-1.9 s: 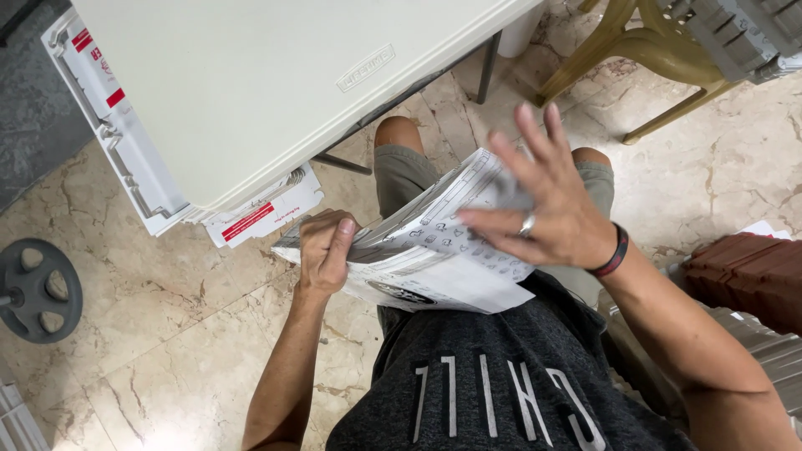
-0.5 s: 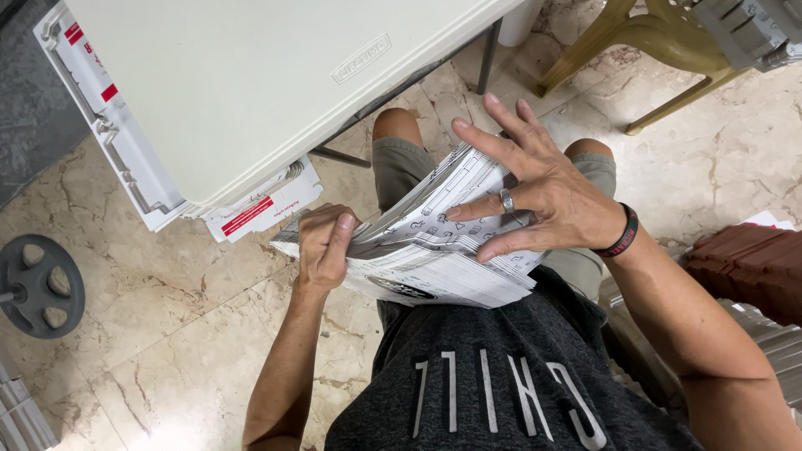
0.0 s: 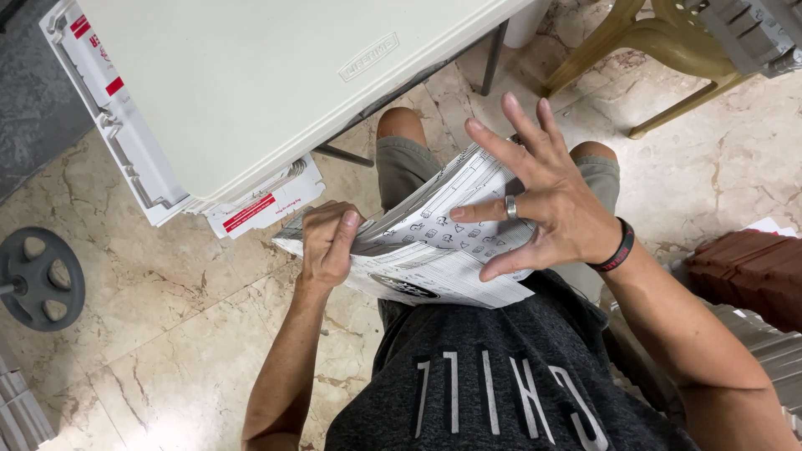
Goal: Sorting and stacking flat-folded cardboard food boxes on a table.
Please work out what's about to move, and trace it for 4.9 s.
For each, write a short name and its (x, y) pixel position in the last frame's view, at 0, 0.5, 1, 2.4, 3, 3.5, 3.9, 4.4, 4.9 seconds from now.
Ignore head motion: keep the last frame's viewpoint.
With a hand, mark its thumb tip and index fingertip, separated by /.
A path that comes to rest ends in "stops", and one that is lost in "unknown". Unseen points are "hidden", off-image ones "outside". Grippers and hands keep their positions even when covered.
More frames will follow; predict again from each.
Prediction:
right hand: (475, 272)/(452, 219) (477, 265)/(455, 217) (462, 226)/(444, 222) (473, 272)/(446, 223) (461, 246)/(448, 215) (462, 273)/(440, 223) (460, 264)/(441, 220) (459, 252)/(437, 233) (455, 270)/(438, 224)

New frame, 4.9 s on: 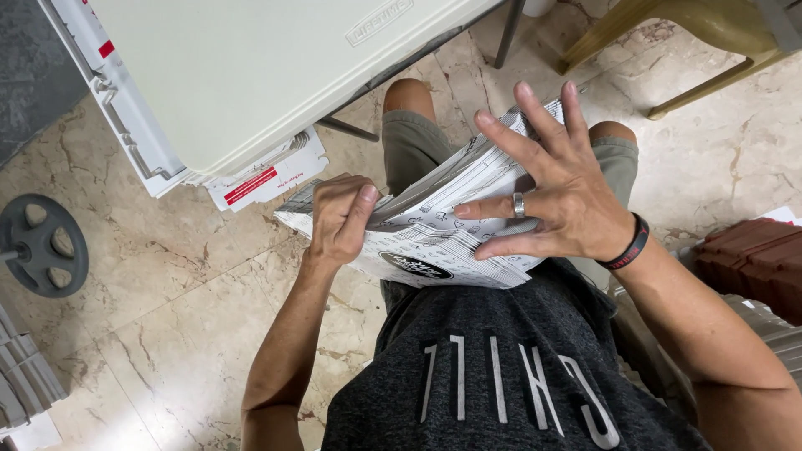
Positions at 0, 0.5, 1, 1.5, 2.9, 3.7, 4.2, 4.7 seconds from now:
bundle of flat white Hungry Bar boxes: (429, 225) (429, 223) (427, 223) (430, 223) (423, 194) (439, 206) (245, 47) (258, 50)
left hand: (367, 194)/(362, 223) (367, 192)/(360, 221) (370, 191)/(364, 219) (371, 191)/(363, 220) (271, 195)/(262, 196) (330, 219)/(322, 199) (77, 6)/(45, 17) outside
right hand: (466, 257)/(450, 207) (462, 235)/(459, 207) (462, 258)/(444, 207) (463, 245)/(447, 207) (578, 115)/(583, 104) (569, 162)/(639, 111) outside outside

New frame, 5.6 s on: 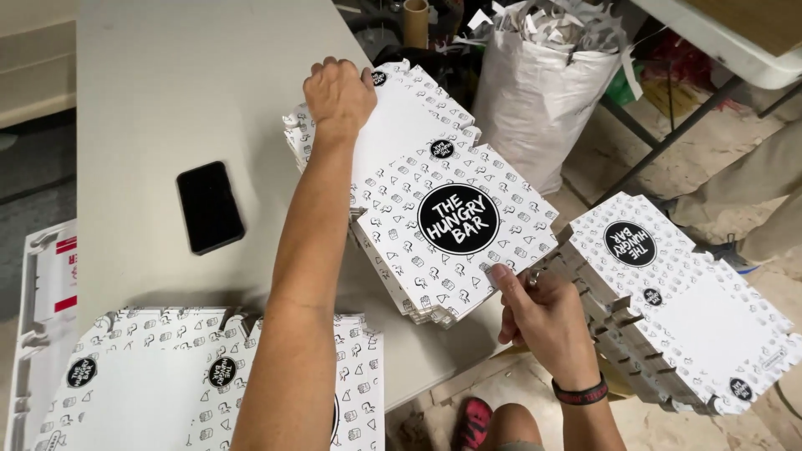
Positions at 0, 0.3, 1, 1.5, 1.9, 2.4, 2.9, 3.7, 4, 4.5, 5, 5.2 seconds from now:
bundle of flat white Hungry Bar boxes: (420, 182) (419, 178) (559, 340) outside outside outside outside outside outside outside outside outside
left hand: (368, 69)/(349, 85) (379, 49)/(340, 59) (413, 236)/(403, 187) outside outside outside outside outside outside outside outside outside
right hand: (493, 268)/(504, 333) (492, 273)/(509, 330) (632, 436)/(644, 417) outside outside outside outside outside outside outside outside outside

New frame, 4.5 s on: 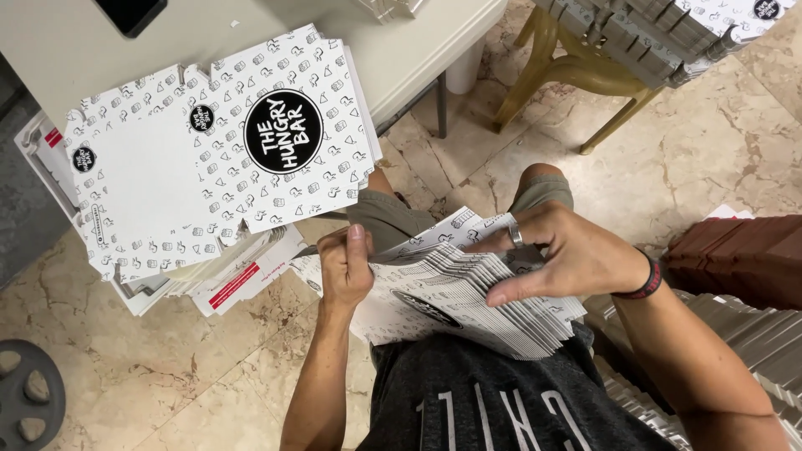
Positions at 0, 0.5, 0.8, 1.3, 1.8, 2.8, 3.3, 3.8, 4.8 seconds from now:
bundle of flat white Hungry Bar boxes: (219, 157) (219, 157) (219, 157) (219, 157) (219, 157) (219, 157) (219, 157) (210, 155) (226, 231)
bundle of flat white Hungry Bar boxes: (432, 291) (431, 289) (428, 280) (432, 257) (384, 266) (370, 329) (200, 251) (209, 149) hidden
left hand: (353, 233)/(366, 270) (350, 232)/(366, 268) (369, 219)/(378, 259) (444, 207)/(445, 197) (358, 241)/(355, 208) (410, 308)/(393, 275) (229, 144)/(221, 116) (80, 121)/(14, 154) (94, 271)/(87, 270)
right hand: (488, 305)/(475, 261) (494, 301)/(468, 250) (503, 232)/(475, 230) (503, 263)/(516, 235) (618, 278)/(598, 263) outside (389, 208)/(386, 172) (324, 131)/(366, 139) (330, 184)/(333, 143)

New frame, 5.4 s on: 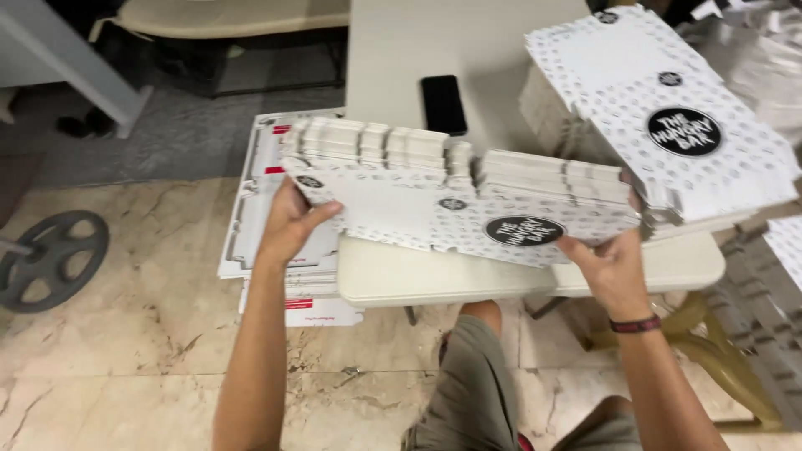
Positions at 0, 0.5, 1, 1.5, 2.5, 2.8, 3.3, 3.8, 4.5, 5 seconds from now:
bundle of flat white Hungry Bar boxes: (457, 203) (462, 187) (592, 348) outside outside outside outside outside outside outside
left hand: (338, 209)/(314, 159) (339, 194)/(326, 157) (463, 315)/(462, 272) outside outside outside outside outside outside outside
right hand: (558, 239)/(611, 178) (597, 218)/(619, 250) outside outside outside outside outside outside outside outside

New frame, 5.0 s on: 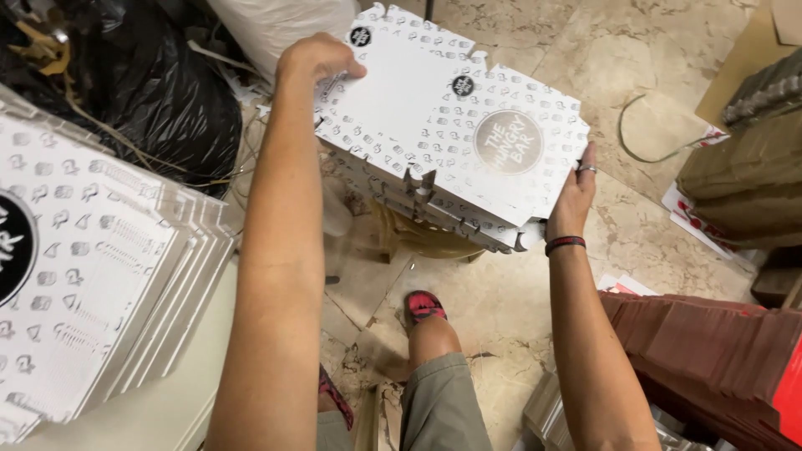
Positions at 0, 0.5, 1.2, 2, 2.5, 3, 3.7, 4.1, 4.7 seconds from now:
bundle of flat white Hungry Bar boxes: (447, 120) (453, 117) (417, 180) stops
left hand: (363, 76)/(340, 60) (375, 31)/outside outside outside outside outside outside outside outside
right hand: (570, 162)/(594, 145) (573, 157)/(596, 141) (263, 227)/(283, 183) (34, 186)/(117, 98) outside/(79, 108) outside outside outside outside

